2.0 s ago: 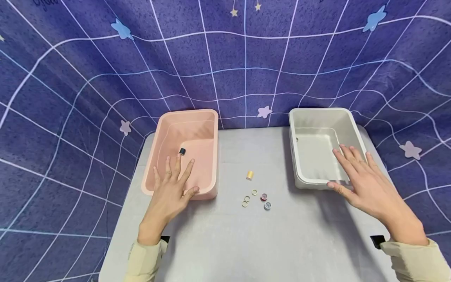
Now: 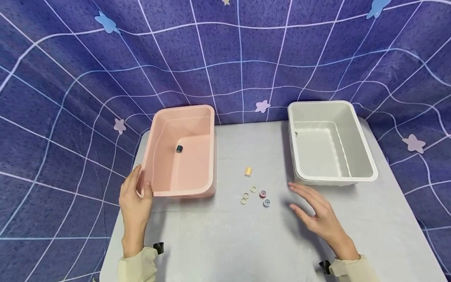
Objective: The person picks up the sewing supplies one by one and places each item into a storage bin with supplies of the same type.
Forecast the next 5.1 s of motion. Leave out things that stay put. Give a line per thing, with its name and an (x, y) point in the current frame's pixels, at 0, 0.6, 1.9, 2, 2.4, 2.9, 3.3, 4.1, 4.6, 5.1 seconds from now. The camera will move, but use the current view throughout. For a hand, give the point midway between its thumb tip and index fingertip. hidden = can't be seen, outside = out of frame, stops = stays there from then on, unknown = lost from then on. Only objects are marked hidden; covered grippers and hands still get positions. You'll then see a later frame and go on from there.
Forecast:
light blue thread spool: (266, 203) (266, 203) (266, 203) (266, 203) (267, 203) (267, 203) (266, 203) (265, 200) (256, 190) (245, 180)
left hand: (138, 174) (130, 180) (137, 181) stops
right hand: (286, 197) (273, 202) (262, 202) (262, 202) (261, 203) (261, 202) (261, 203) (260, 201) (251, 191) (241, 180)

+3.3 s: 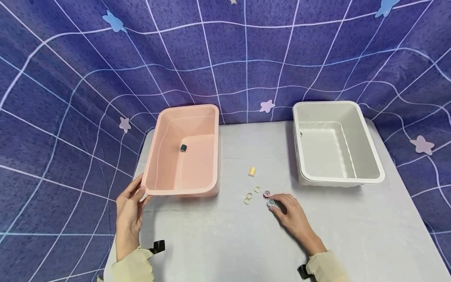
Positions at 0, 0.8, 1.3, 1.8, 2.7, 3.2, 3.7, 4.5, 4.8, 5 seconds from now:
light blue thread spool: (271, 203) (269, 200) (261, 189) (250, 179) (225, 153) (205, 139) (192, 123) (181, 118) (181, 125) (180, 130)
right hand: (265, 204) (264, 201) (255, 191) (245, 180) (219, 152) (199, 139) (186, 123) (174, 118) (175, 126) (176, 130)

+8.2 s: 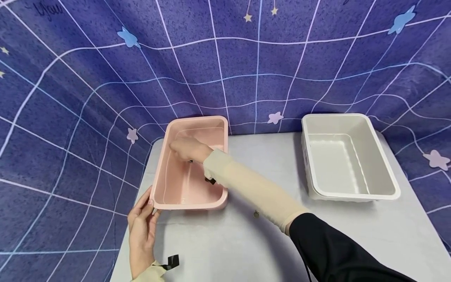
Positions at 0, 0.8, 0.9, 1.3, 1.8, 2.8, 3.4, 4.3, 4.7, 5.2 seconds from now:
right hand: (179, 153) (158, 159) (155, 161) (159, 165) (179, 170) (220, 190) (243, 196) (253, 190) stops

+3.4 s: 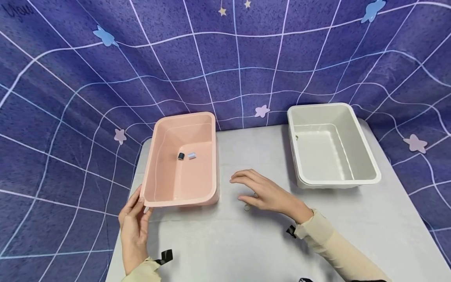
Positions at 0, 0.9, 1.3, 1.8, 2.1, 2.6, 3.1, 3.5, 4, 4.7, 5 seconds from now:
yellow thread spool: (251, 177) (251, 177) (251, 177) (250, 179) (249, 179) (250, 180) (247, 178) (245, 170) (238, 159) (220, 149) (210, 146)
right hand: (229, 190) (241, 184) (242, 182) (242, 181) (243, 180) (243, 181) (241, 178) (237, 171) (230, 160) (211, 151) (203, 148)

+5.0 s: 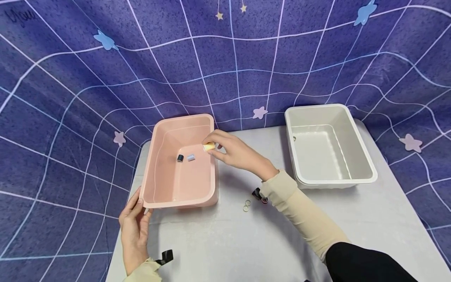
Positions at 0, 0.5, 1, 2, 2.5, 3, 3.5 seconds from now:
yellow thread spool: (209, 146) (190, 144) (175, 142) (170, 143) hidden hidden hidden
right hand: (202, 149) (182, 147) (168, 145) (165, 144) (173, 151) (182, 149) (183, 148)

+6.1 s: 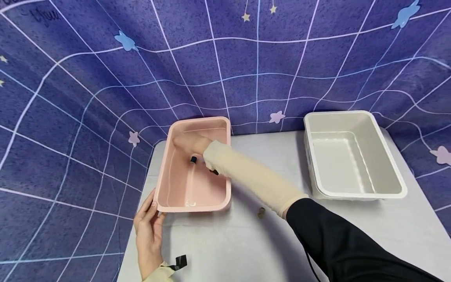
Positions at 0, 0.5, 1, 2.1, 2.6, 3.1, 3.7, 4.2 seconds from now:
right hand: (178, 152) (170, 153) (172, 154) (200, 162) (220, 178) (248, 191) (274, 209) (288, 209)

